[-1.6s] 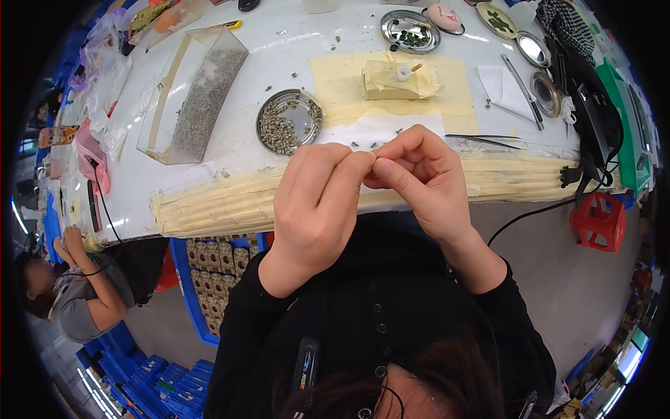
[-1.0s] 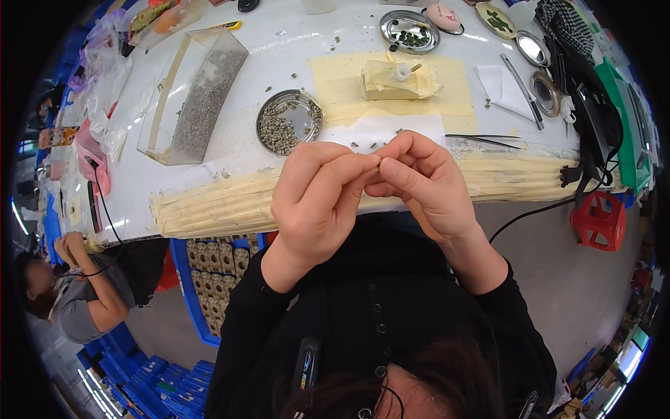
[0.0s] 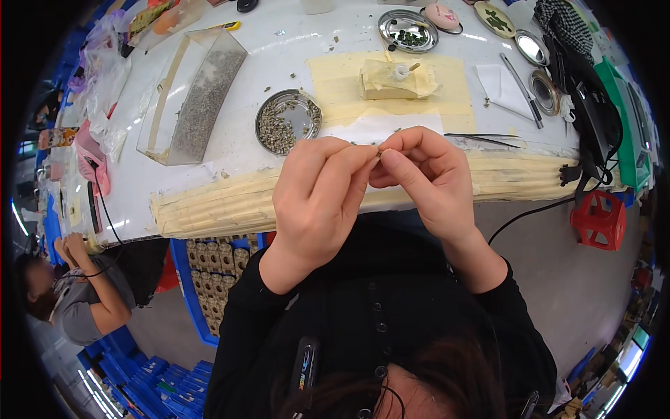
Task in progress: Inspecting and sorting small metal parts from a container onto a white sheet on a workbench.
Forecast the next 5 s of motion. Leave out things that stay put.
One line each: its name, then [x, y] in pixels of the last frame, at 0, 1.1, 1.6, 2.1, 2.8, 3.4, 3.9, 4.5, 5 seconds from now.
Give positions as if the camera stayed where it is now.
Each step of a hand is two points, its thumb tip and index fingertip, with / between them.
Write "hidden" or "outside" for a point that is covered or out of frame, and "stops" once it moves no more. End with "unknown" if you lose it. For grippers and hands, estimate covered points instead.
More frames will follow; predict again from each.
small metal part: [379, 154] [376, 166] [379, 162] [378, 162] [379, 169] [380, 161] stops
left hand: [365, 157]/[366, 150] [359, 167]/[362, 161] [365, 168]/[366, 155] [361, 163]/[365, 155] [359, 172]/[367, 163] [368, 168]/[370, 154] [362, 172]/[368, 161] stops
right hand: [389, 155]/[380, 149] [385, 167]/[375, 163] [392, 160]/[382, 160] [385, 166]/[382, 160] [386, 170]/[380, 168] [387, 163]/[385, 161] [391, 163]/[380, 165] [385, 170]/[385, 160] [385, 174]/[385, 158]

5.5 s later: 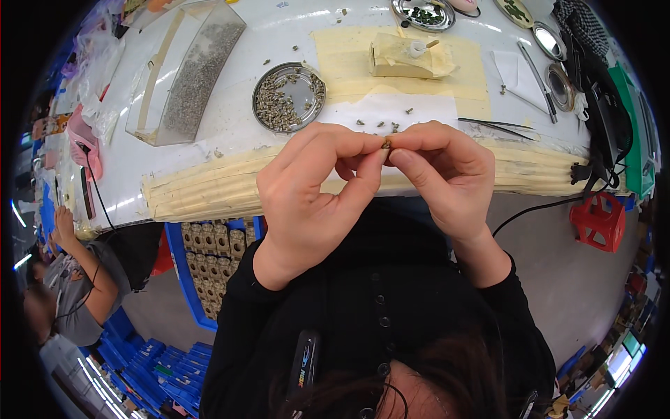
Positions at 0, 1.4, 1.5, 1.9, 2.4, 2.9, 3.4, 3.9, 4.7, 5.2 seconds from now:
left hand: [371, 152]/[368, 141] [366, 145]/[381, 147] [368, 142]/[383, 145] [371, 145]/[383, 146] [372, 148]/[382, 145] [369, 150]/[380, 147] [360, 135]/[377, 141] [366, 142]/[383, 148] [373, 149]/[384, 138] [370, 145]/[386, 139]

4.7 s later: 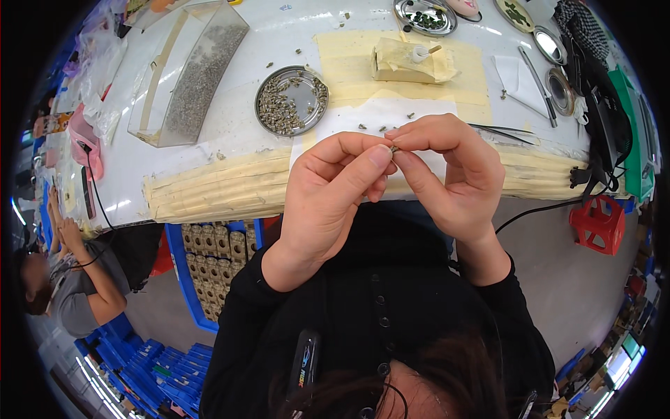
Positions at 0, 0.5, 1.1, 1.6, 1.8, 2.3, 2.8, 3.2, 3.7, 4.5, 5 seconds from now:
left hand: [375, 153]/[386, 142] [372, 149]/[388, 143] [368, 142]/[384, 148] [373, 151]/[386, 150] [384, 166]/[385, 145] [382, 157]/[379, 143] [375, 153]/[375, 144] [381, 154]/[378, 147] [378, 151]/[375, 144] [374, 152]/[372, 145] unknown
right hand: [397, 153]/[403, 141] [394, 157]/[402, 149] [396, 152]/[397, 137] [400, 152]/[401, 140] [401, 153]/[401, 138] [404, 159]/[398, 143] [403, 161]/[388, 143] [404, 151]/[389, 143] [402, 154]/[393, 140] [396, 158]/[386, 143] [397, 159]/[388, 143]

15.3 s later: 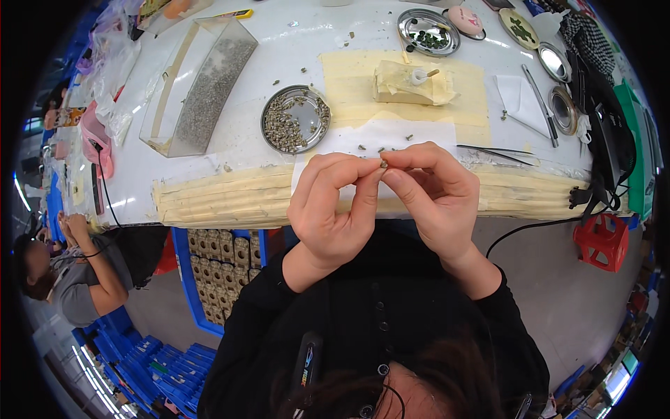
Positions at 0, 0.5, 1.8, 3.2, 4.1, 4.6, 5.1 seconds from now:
small metal part: [383, 164] hidden [380, 143] stops
left hand: [376, 166]/[371, 161] [356, 153]/[356, 148] [307, 125]/[305, 118] [368, 186]/[365, 160] [367, 178]/[358, 167] [365, 176]/[360, 164] [359, 171]/[354, 162]
right hand: [386, 178]/[388, 157] [432, 156]/[427, 145] [428, 154]/[423, 147] [386, 177]/[381, 162] [386, 171]/[376, 166] [384, 168]/[371, 168] [388, 174]/[366, 161]

